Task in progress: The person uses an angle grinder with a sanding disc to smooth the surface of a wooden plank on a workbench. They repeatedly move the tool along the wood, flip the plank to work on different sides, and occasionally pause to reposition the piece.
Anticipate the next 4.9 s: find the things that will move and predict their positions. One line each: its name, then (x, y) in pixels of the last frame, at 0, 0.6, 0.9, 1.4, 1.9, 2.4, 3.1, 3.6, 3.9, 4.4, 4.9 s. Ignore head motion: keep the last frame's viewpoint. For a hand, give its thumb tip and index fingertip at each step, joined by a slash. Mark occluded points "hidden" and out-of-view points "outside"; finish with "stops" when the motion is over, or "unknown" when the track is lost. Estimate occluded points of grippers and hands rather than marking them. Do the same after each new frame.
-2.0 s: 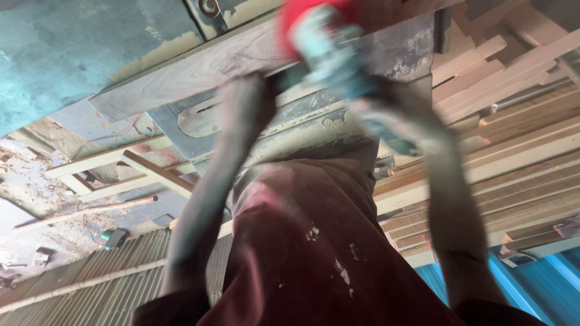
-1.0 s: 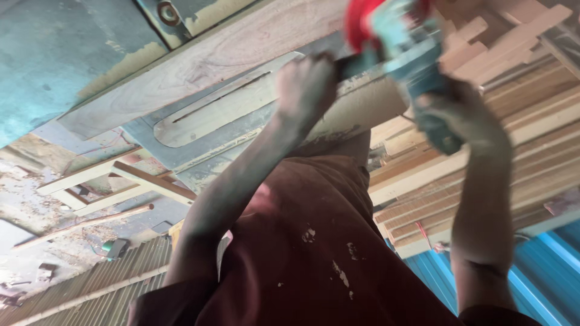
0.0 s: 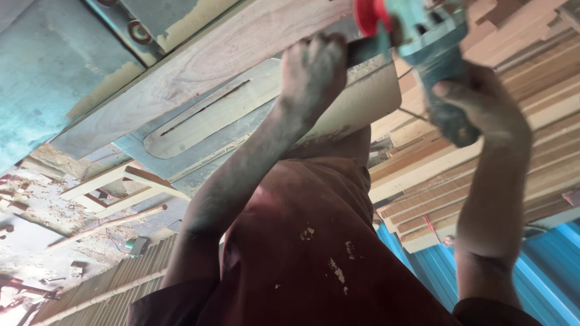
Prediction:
teal angle grinder with red disc: (430, 47) (281, 71) (457, 15) (303, 79) (436, 13) (433, 29) (463, 35) (447, 23) (444, 10) (452, 27) (424, 11)
left hand: (330, 52)/(327, 53) (225, 99)/(221, 104) (344, 18)/(334, 22) (243, 91)/(237, 102) (333, 20)/(324, 31) (340, 20)/(330, 24) (375, 21)/(362, 19) (356, 1)/outside outside (361, 12)/(350, 16) (342, 8)/(329, 9)
right hand: (434, 90)/(427, 80) (318, 116)/(325, 119) (462, 55)/(452, 56) (340, 118)/(344, 113) (442, 62)/(426, 61) (440, 67)/(421, 63) (463, 76)/(449, 73) (447, 60)/(429, 62) (444, 50)/(426, 52) (452, 68)/(438, 68) (431, 57)/(417, 59)

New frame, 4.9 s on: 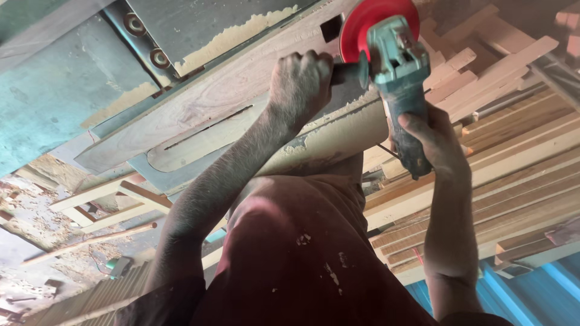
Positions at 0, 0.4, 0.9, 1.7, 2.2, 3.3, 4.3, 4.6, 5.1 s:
teal angle grinder with red disc: (401, 81) (400, 78) (362, 82) (226, 128) (142, 164) (170, 139) (344, 98) (244, 122) (332, 105)
left hand: (332, 71)/(321, 70) (327, 69)/(318, 69) (291, 85)/(287, 85) (185, 145)/(184, 148) (124, 179)/(126, 185) (144, 150)/(153, 153) (278, 105)/(278, 104) (206, 143)/(202, 147) (263, 115)/(262, 119)
right hand: (405, 120)/(396, 118) (403, 113)/(393, 115) (370, 113)/(365, 112) (237, 157)/(251, 155) (143, 197)/(171, 189) (162, 180)/(186, 168) (349, 131)/(353, 126) (256, 164)/(270, 161) (340, 147)/(346, 149)

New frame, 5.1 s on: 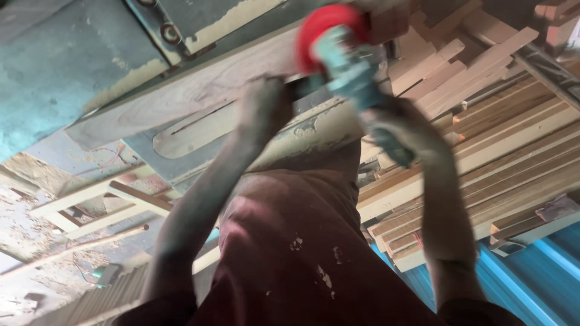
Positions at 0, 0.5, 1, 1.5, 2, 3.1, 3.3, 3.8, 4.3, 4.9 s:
teal angle grinder with red disc: (353, 80) (432, 69) (313, 107) (469, 77) (529, 112) (375, 103) (224, 125) (117, 155) (109, 157) (119, 161)
tapered wooden plank with square mortise: (240, 72) (240, 72) (240, 72) (240, 72) (273, 60) (201, 61) (206, 85) stops
left hand: (282, 92)/(280, 97) (360, 61)/(357, 56) (259, 117)/(254, 121) (369, 74)/(372, 50) (277, 84)/(262, 23) (230, 93)/(180, 45) (167, 166)/(108, 137) (99, 171)/(95, 169) (95, 172)/(94, 173) (103, 175)/(104, 180)
right hand: (365, 117)/(366, 123) (434, 104)/(422, 103) (337, 145)/(340, 141) (455, 122)/(454, 114) (485, 152)/(486, 138) (360, 153)/(367, 138) (243, 173)/(248, 152) (137, 195)/(146, 178) (123, 200)/(138, 181) (131, 200)/(151, 185)

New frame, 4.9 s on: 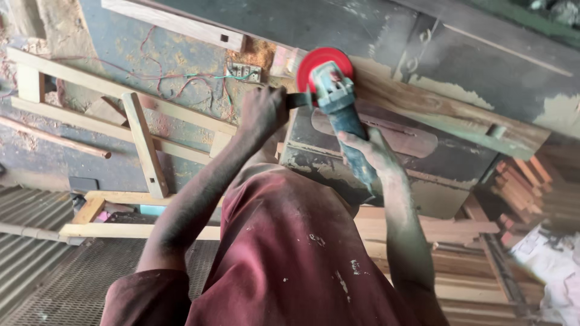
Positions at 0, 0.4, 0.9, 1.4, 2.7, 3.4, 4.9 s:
teal angle grinder with red disc: (337, 103) (422, 139) (370, 112) (478, 162) (401, 154) (332, 126) (459, 182)
left hand: (286, 98)/(280, 101) (362, 124)/(360, 124) (323, 106)/(314, 109) (414, 142)/(414, 143) (346, 144)/(342, 145) (278, 122)/(270, 128) (395, 164)/(392, 164)
right hand: (343, 138)/(343, 138) (417, 167)/(410, 164) (382, 147)/(377, 151) (472, 186)/(458, 182) (408, 181)/(399, 182) (338, 156)/(338, 158) (469, 215)/(457, 215)

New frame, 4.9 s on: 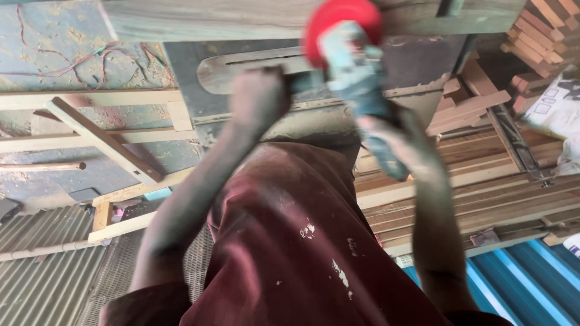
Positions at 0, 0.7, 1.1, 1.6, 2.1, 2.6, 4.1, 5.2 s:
teal angle grinder with red disc: (356, 77) (255, 75) (327, 62) (364, 61) (299, 67) (435, 67) (284, 68) (361, 44)
left hand: (282, 84)/(278, 85) (203, 87)/(195, 92) (255, 74)/(248, 73) (287, 76)/(279, 78) (237, 77)/(229, 79) (346, 56)/(340, 59) (213, 75)/(213, 80) (280, 53)/(275, 55)
right hand: (364, 122)/(362, 123) (288, 116)/(291, 117) (349, 110)/(349, 114) (374, 105)/(371, 105) (328, 111)/(329, 112) (433, 102)/(425, 101) (293, 107)/(298, 108) (373, 89)/(368, 93)

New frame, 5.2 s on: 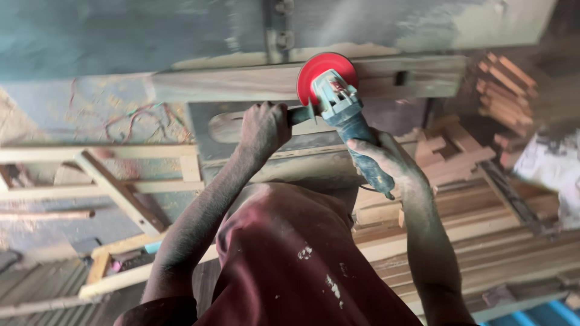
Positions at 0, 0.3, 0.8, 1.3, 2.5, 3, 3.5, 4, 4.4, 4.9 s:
teal angle grinder with red disc: (343, 112) (410, 116) (444, 120) (476, 133) (254, 110) (362, 117) (239, 114) (372, 116) (354, 113) (335, 132)
tapered wooden plank with square mortise: (304, 81) (304, 81) (304, 81) (292, 71) (195, 89) stops
left hand: (283, 117)/(279, 118) (347, 113)/(343, 111) (385, 113)/(376, 107) (282, 95)/(280, 47) (193, 113)/(188, 122) (289, 112)/(290, 111) (193, 124)/(190, 131) (311, 104)/(309, 105) (295, 109)/(292, 104) (279, 128)/(276, 129)
right hand: (351, 144)/(350, 148) (417, 146)/(411, 151) (439, 163)/(435, 153) (445, 176)/(446, 164) (263, 153)/(269, 145) (359, 153)/(358, 148) (259, 146)/(265, 145) (375, 142)/(369, 148) (359, 144)/(353, 149) (337, 156)/(334, 159)

